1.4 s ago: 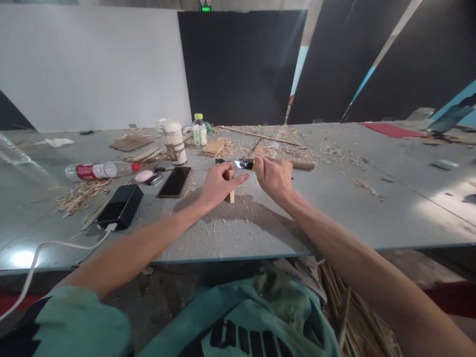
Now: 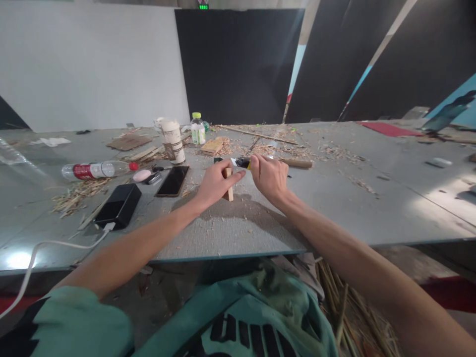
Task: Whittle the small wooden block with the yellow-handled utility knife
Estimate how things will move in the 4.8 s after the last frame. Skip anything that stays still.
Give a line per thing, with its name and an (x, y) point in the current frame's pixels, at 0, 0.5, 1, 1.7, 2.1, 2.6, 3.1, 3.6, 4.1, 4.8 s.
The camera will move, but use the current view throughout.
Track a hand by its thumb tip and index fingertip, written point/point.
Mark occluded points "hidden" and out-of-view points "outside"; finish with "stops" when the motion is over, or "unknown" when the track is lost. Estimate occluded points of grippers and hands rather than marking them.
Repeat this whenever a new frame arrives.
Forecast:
left hand: (245, 171)/(232, 178) (246, 174)/(231, 175) (216, 152)/(225, 169) (221, 161)/(222, 176) (222, 159)/(221, 175) (226, 161)/(226, 176) (212, 154)/(215, 177) (213, 153)/(214, 176) (223, 162)/(218, 176) (228, 166)/(221, 178)
right hand: (252, 157)/(253, 171) (250, 160)/(254, 176) (238, 171)/(245, 184) (232, 180)/(236, 190) (235, 176)/(240, 186) (245, 163)/(248, 175) (248, 158)/(259, 173) (234, 184)/(244, 184) (231, 186)/(233, 178) (232, 175)/(240, 189)

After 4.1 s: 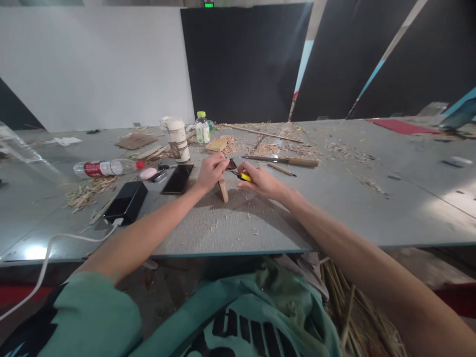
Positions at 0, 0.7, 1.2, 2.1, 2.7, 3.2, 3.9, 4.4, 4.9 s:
right hand: (235, 184)/(237, 176) (236, 173)/(244, 188) (233, 178)/(243, 189) (238, 176)/(242, 188) (235, 177)/(236, 183) (234, 179)/(237, 186) (231, 184)/(237, 190) (234, 179)/(237, 186) (232, 187)/(238, 191)

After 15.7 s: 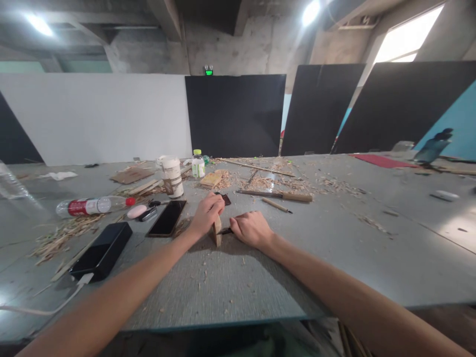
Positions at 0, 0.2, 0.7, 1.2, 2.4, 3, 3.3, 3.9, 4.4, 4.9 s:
right hand: (230, 220)/(236, 230) (229, 220)/(236, 228) (231, 219)/(237, 228) (247, 210)/(243, 204) (231, 218)/(241, 228) (233, 217)/(243, 227) (234, 216)/(244, 228) (232, 219)/(244, 230) (231, 219)/(244, 229) (230, 218)/(247, 232)

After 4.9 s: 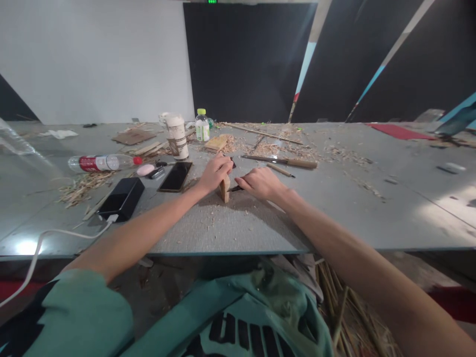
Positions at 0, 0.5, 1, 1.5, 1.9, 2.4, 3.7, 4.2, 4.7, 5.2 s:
left hand: (232, 162)/(226, 175) (233, 163)/(226, 175) (233, 163)/(226, 175) (233, 163)/(226, 175) (232, 163)/(226, 175) (232, 162)/(226, 175) (232, 162)/(225, 175) (233, 163)/(226, 175) (220, 156)/(218, 170) unknown
right hand: (235, 178)/(251, 191) (238, 178)/(249, 189) (237, 178)/(248, 190) (236, 178)/(247, 190) (237, 180)/(245, 191) (235, 185)/(244, 193) (239, 178)/(245, 187) (239, 182)/(250, 191) (234, 186)/(244, 188) (235, 183)/(235, 177)

